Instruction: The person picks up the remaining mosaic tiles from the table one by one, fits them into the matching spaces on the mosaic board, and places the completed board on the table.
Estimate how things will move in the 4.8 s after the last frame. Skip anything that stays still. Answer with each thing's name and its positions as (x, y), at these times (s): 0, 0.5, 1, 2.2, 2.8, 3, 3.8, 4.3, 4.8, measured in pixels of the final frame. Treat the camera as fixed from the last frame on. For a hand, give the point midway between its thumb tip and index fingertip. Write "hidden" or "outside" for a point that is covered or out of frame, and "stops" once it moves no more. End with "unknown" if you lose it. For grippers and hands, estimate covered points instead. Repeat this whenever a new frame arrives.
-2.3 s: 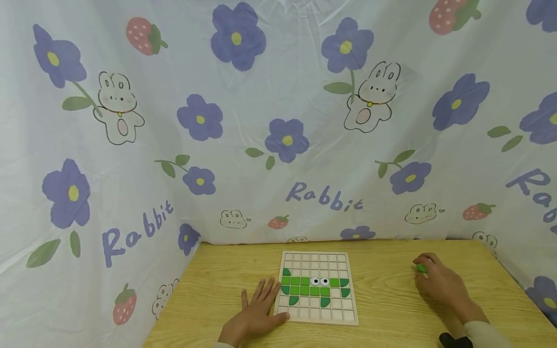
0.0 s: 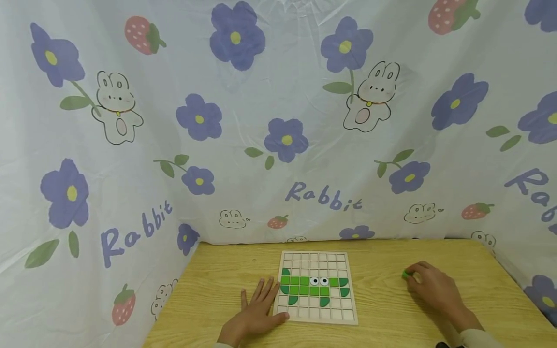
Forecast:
light green square mosaic tile: (406, 275) (399, 274) (390, 275) (371, 278) (359, 281) (352, 283) (336, 290) stops
right hand: (395, 274) (387, 275) (379, 275) (361, 279) (347, 283) (342, 285) (327, 292) stops

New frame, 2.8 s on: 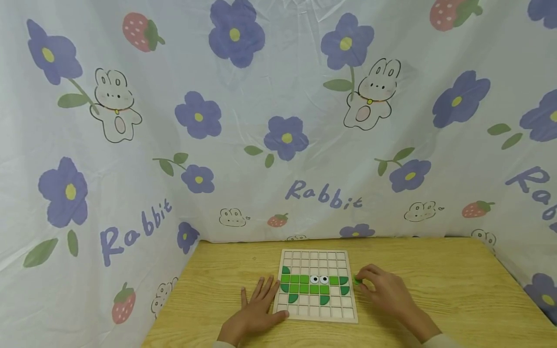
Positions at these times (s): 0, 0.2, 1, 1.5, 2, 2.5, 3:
light green square mosaic tile: (359, 279) (352, 282) (336, 289) stops
right hand: (347, 281) (342, 283) (327, 290) (325, 291) (325, 292) (331, 289) unknown

